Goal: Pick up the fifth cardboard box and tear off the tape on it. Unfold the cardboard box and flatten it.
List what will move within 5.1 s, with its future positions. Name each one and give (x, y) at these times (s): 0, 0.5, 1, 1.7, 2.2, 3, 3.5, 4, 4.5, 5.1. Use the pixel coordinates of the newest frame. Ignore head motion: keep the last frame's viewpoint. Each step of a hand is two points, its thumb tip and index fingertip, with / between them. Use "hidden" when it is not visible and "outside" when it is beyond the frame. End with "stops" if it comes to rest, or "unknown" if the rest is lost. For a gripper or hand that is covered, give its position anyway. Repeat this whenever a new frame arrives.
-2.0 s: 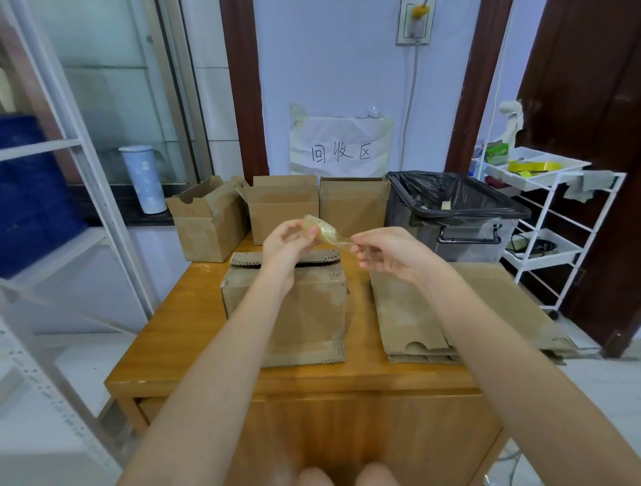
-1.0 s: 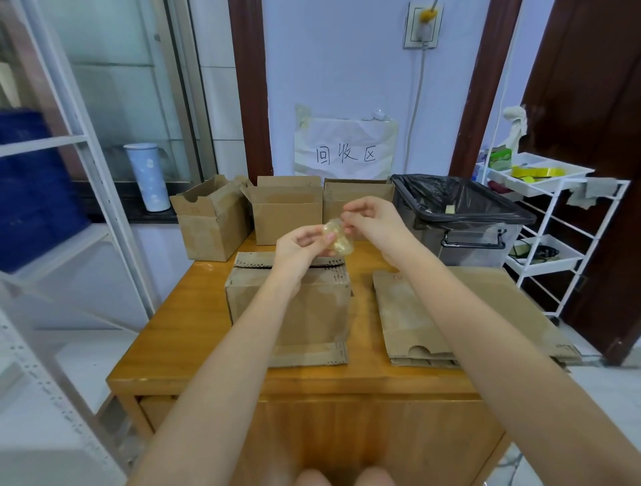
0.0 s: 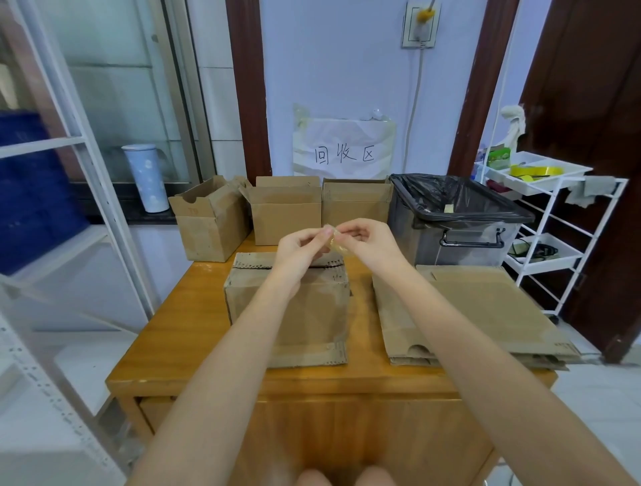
crumpled strip of yellowish clear tape: (334, 240) (345, 239) (355, 212) (401, 196) (434, 178) (435, 209) stops
brown cardboard box with notched flaps: (296, 310) (296, 310) (296, 310) (302, 276) (314, 256) (318, 256) (323, 271) (307, 299) (305, 309) (308, 313)
left hand: (330, 230)/(334, 231) (335, 234)/(337, 233) (344, 223)/(346, 225) (353, 233)/(358, 235) (364, 223)/(362, 222) (359, 215)/(343, 214) (343, 230)/(341, 232) (311, 256)/(324, 244) (300, 265)/(296, 254) (280, 312)/(301, 294)
right hand: (335, 231)/(333, 229) (355, 239)/(351, 236) (356, 212)/(350, 214) (404, 197)/(399, 199) (436, 176)/(437, 175) (432, 195)/(440, 206) (377, 196)/(382, 207) (324, 246)/(326, 244) (323, 236)/(326, 258) (323, 248)/(320, 260)

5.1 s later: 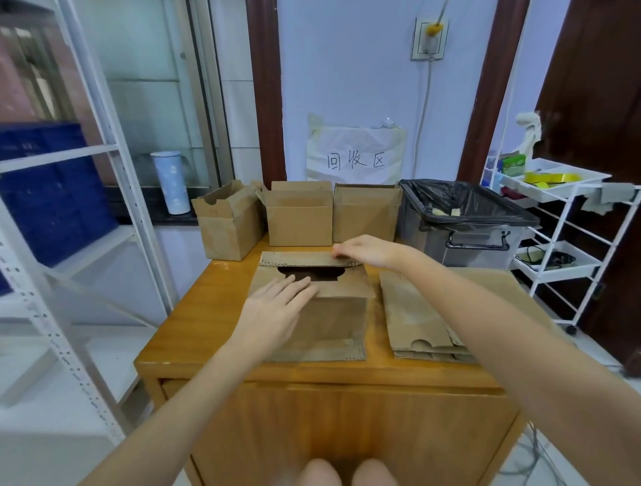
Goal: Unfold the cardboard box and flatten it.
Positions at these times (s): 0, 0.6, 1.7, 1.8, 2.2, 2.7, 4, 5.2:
brown cardboard box with notched flaps: (317, 305) (315, 304) (313, 295) (313, 291) (317, 289) (317, 291) stops
left hand: (291, 303)/(311, 287) (296, 318)/(313, 293) (303, 320)/(316, 293) (304, 319)/(316, 291) (301, 327)/(318, 293) (308, 311)/(315, 298) (266, 279)/(261, 278) (266, 308)/(256, 288)
right hand: (332, 246)/(329, 258) (332, 250)/(326, 248) (333, 236)/(332, 236) (335, 229)/(341, 217) (327, 270)/(354, 256) (359, 239)/(369, 255) (352, 268)/(359, 274) (363, 304)/(365, 284)

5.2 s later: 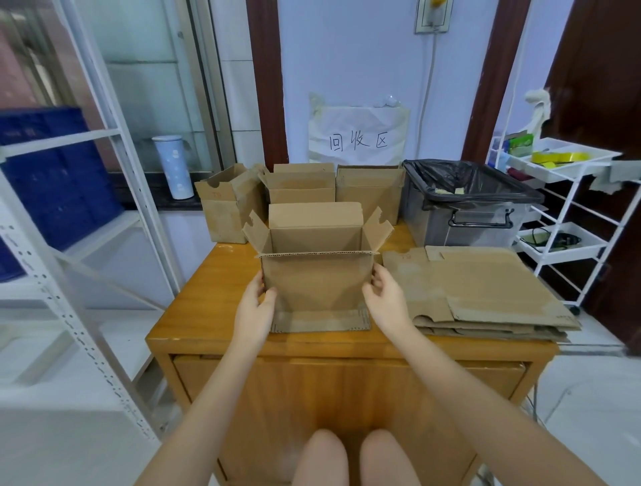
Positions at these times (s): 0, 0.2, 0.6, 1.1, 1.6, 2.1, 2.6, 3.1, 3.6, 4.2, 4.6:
brown cardboard box with notched flaps: (317, 272) (315, 266) (309, 236) (304, 273) (305, 282) (306, 281) (305, 281) (303, 283) (312, 282) (309, 293) (295, 304)
left hand: (270, 286)/(260, 266) (265, 274)/(254, 253) (254, 232)/(258, 231) (257, 259)/(252, 267) (226, 260)/(235, 256) (286, 302)/(248, 287) (267, 310)/(251, 285) (233, 329)/(246, 287) (287, 256)/(286, 239) (298, 289)/(288, 272) (286, 302)/(279, 285)
right hand: (366, 281)/(368, 262) (365, 269)/(371, 248) (359, 222)/(364, 209) (344, 240)/(356, 235) (375, 249)/(366, 237) (332, 299)/(361, 276) (348, 313)/(358, 282) (378, 312)/(363, 281) (337, 260)/(340, 246) (340, 289)/(345, 272) (326, 304)/(335, 286)

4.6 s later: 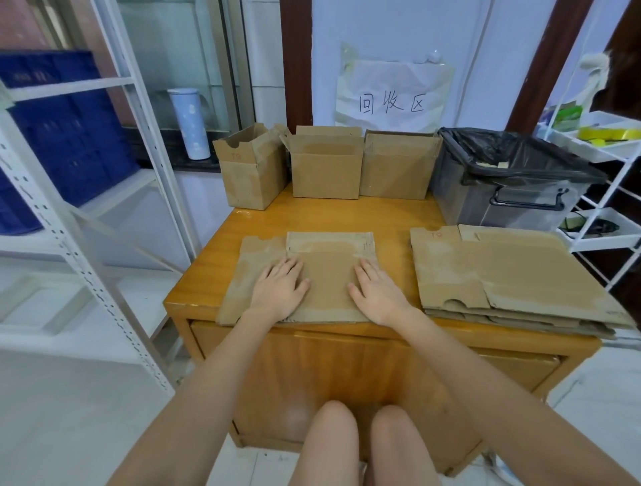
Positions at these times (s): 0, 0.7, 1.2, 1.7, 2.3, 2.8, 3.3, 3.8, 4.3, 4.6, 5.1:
brown cardboard box with notched flaps: (316, 279) (312, 277) (364, 246) (487, 251) (492, 271) (482, 271) (481, 276) (483, 282) (486, 271) stops
left hand: (307, 276)/(300, 257) (284, 280)/(258, 271) (338, 244)/(302, 232) (467, 249)/(424, 237) (479, 266)/(435, 256) (480, 267)/(472, 248) (491, 265)/(472, 242) (490, 262)/(476, 241) (433, 243)/(430, 231) (391, 232)/(382, 216) (375, 215)/(366, 198)
right hand: (348, 281)/(357, 262) (326, 285)/(361, 285) (383, 254)/(418, 253) (513, 260)/(559, 255) (529, 281)/(557, 280) (494, 272)/(516, 241) (489, 275)/(513, 247) (487, 290)/(502, 260) (477, 264)/(481, 240) (427, 231)/(436, 218) (404, 210)/(416, 208)

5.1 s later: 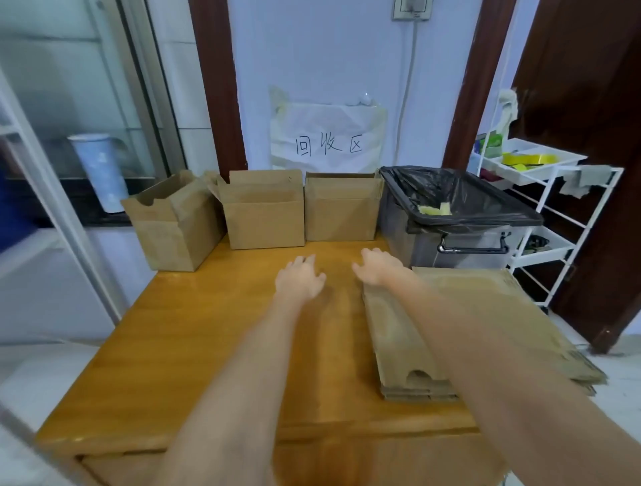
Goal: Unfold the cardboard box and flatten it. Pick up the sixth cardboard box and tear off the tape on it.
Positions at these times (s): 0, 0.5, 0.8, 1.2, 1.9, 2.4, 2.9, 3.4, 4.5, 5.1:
brown cardboard box with taped bottom: (343, 207) (343, 207) (343, 207) (342, 203) (343, 205) (344, 209) (337, 171) (339, 176) (337, 197) (304, 285)
left hand: (321, 269)/(310, 249) (331, 235)/(315, 213) (333, 227)/(314, 201) (332, 218)/(307, 195) (327, 207)/(307, 200) (323, 215)/(295, 197) (319, 189)/(279, 174) (345, 232)/(313, 165) (310, 177)/(285, 203) (279, 246)/(268, 285)
right hand: (351, 261)/(364, 255) (353, 230)/(364, 225) (352, 230)/(371, 218) (354, 223)/(383, 206) (346, 220)/(382, 211) (348, 218)/(383, 211) (352, 189)/(395, 165) (374, 182)/(406, 158) (350, 204)/(376, 181) (317, 252)/(323, 247)

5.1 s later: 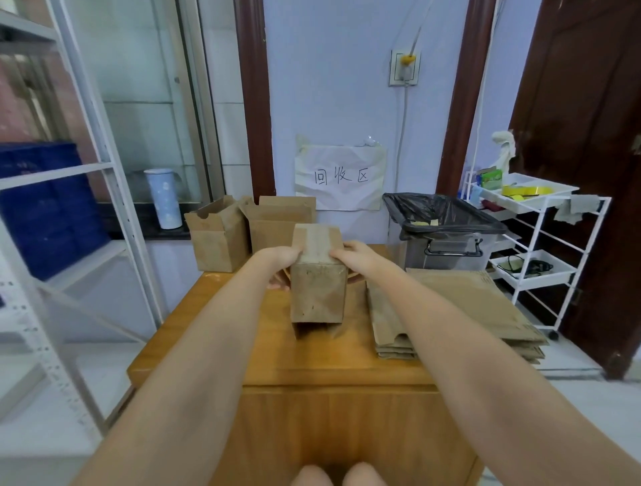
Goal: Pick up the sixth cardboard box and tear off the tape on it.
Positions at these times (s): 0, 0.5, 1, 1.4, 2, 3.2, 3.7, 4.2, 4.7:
brown cardboard box with taped bottom: (319, 273) (308, 278) (312, 275) (312, 282) stops
left hand: (302, 242)/(292, 273) (290, 260)/(284, 282) (293, 258)/(287, 269) (293, 259)/(289, 271) (293, 261)/(291, 270) (315, 300)/(309, 273) (322, 300)/(307, 273) (315, 287)/(304, 280) (303, 284)/(301, 276)
right hand: (328, 248)/(333, 247) (314, 269)/(330, 246) (320, 261)/(329, 243) (320, 262)/(328, 248) (320, 270)/(323, 267) (329, 292)/(319, 272) (327, 286)/(332, 286) (329, 281)/(331, 280) (328, 278)/(332, 276)

